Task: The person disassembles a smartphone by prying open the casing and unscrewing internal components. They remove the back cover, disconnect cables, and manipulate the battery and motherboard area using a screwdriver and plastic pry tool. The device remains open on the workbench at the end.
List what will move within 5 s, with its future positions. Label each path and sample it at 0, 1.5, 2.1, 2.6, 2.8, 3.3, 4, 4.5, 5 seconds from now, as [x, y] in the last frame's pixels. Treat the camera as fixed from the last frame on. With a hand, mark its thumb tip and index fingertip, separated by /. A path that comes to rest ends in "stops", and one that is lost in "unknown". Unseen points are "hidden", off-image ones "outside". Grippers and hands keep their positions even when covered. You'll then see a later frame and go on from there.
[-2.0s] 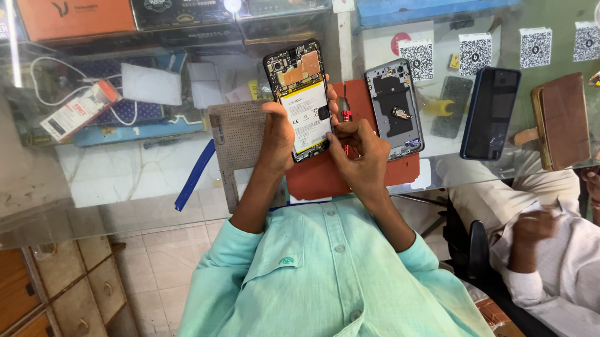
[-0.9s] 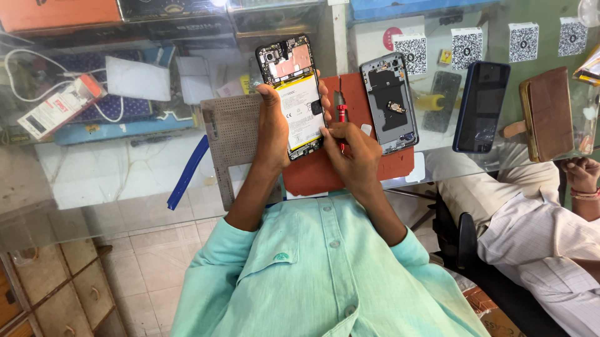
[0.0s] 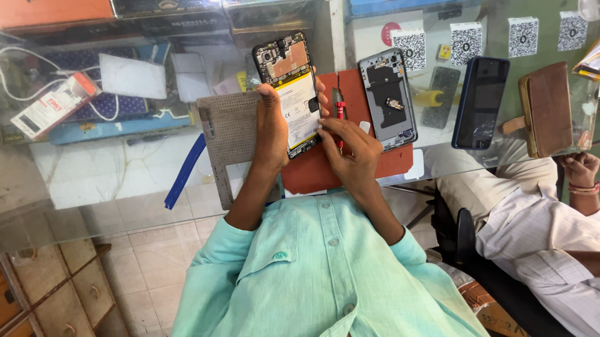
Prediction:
opened smartphone with exposed battery: [292, 95] [293, 96] [296, 97] [292, 97] [294, 97] [298, 98] [308, 104] [312, 105] [313, 108]
left hand: [258, 88]/[313, 76] [265, 105]/[313, 74] [265, 102]/[316, 72] [260, 101]/[312, 70] [262, 106]/[311, 75] [271, 104]/[318, 77] [287, 116]/[326, 92] [291, 113]/[324, 106] [292, 124]/[309, 119]
right hand: [323, 130]/[326, 121] [325, 128]/[329, 117] [331, 121]/[338, 118] [331, 119]/[338, 116] [323, 124]/[333, 113] [335, 112]/[342, 111] [328, 110]/[338, 100] [343, 103]/[350, 105] [331, 110]/[343, 102]

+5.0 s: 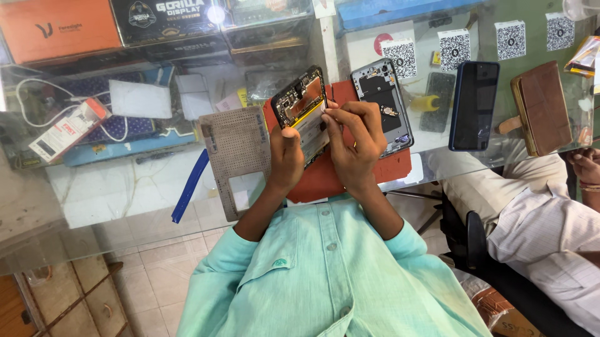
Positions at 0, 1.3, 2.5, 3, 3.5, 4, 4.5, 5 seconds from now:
opened smartphone with exposed battery: [306, 118] [285, 112] [289, 111] [292, 111] [297, 113] [303, 115] [312, 120] [308, 127]
left hand: [287, 133]/[305, 129] [304, 108]/[306, 87] [299, 115]/[310, 90] [267, 118]/[313, 88] [275, 121]/[318, 93] [281, 119]/[322, 99] [295, 130]/[332, 114] [275, 124]/[328, 114]
right hand: [322, 118]/[332, 110] [326, 128]/[331, 125] [330, 130]/[325, 123] [323, 132]/[331, 119] [318, 130]/[320, 124] [332, 121]/[335, 119] [321, 131]/[336, 129] [329, 138]/[336, 141]

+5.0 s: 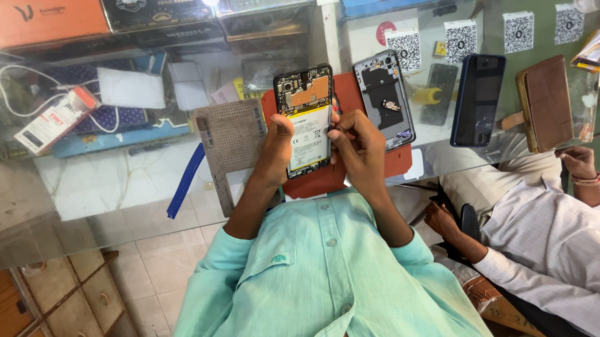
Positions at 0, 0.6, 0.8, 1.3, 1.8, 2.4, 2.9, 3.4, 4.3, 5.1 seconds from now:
opened smartphone with exposed battery: [307, 120] [316, 133] [302, 159] [317, 174] [325, 178] [336, 166] [362, 111] [317, 142] [324, 140] [316, 158]
left hand: [272, 118]/[327, 107] [300, 133]/[317, 125] [297, 160]/[312, 142] [323, 171]/[328, 160] [332, 180]/[341, 163] [341, 161]/[342, 138] [367, 159]/[342, 106] [335, 157]/[360, 127] [346, 149]/[353, 120] [336, 174]/[352, 145]
right hand: [328, 132]/[336, 135] [338, 151]/[338, 149] [335, 178]/[331, 170] [347, 196]/[352, 196] [346, 195]/[349, 190] [349, 185]/[350, 161] [354, 149]/[361, 141] [336, 169]/[339, 157] [350, 153]/[365, 139] [359, 145]/[372, 142]

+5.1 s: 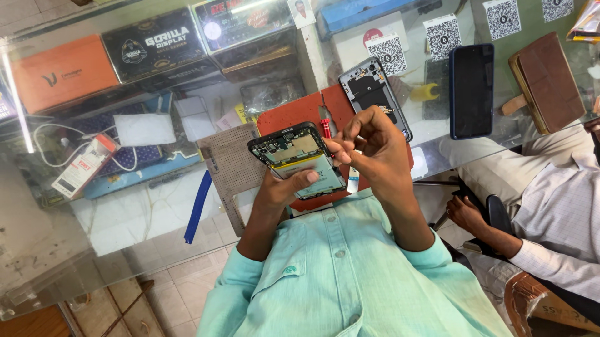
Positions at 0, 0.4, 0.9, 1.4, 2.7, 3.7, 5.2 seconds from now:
opened smartphone with exposed battery: [298, 163] [292, 150] [302, 148] [307, 143] [322, 178] [328, 177] [342, 196]
left hand: [317, 175]/[330, 146] [315, 165]/[321, 126] [326, 159]/[328, 123] [325, 155]/[327, 123] [293, 169]/[325, 134] [308, 169]/[346, 142] [326, 196]/[361, 180]
right hand: [337, 145]/[350, 141] [356, 144]/[353, 141] [332, 153]/[341, 145] [332, 150]/[335, 143] [331, 196]/[337, 195] [336, 190]/[344, 199] [348, 218]/[353, 215]

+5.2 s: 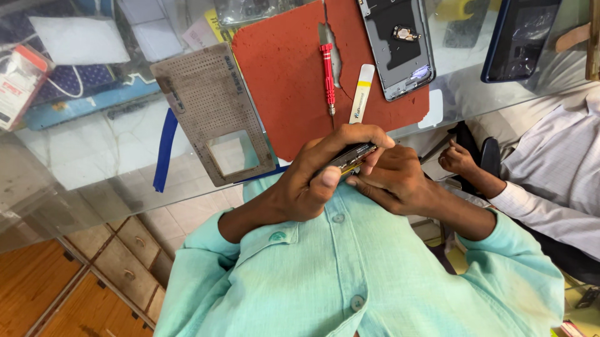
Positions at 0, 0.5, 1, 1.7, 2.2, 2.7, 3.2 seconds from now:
opened smartphone with exposed battery: [349, 161] [342, 155] [271, 136] [283, 128] [300, 134] [323, 138] [475, 131]
left hand: [331, 171]/[378, 146] [314, 157]/[361, 135] [217, 122]/[265, 81] [214, 95]/[273, 65] [240, 107]/[307, 75] [277, 88]/[338, 59] [431, 132]/[441, 77]
right hand: [352, 183]/[358, 180] [347, 186]/[363, 187] [354, 174]/[378, 183] [351, 145]/[354, 137] [328, 146]/[344, 130] [349, 131]/[344, 124] [487, 149]/[483, 136]

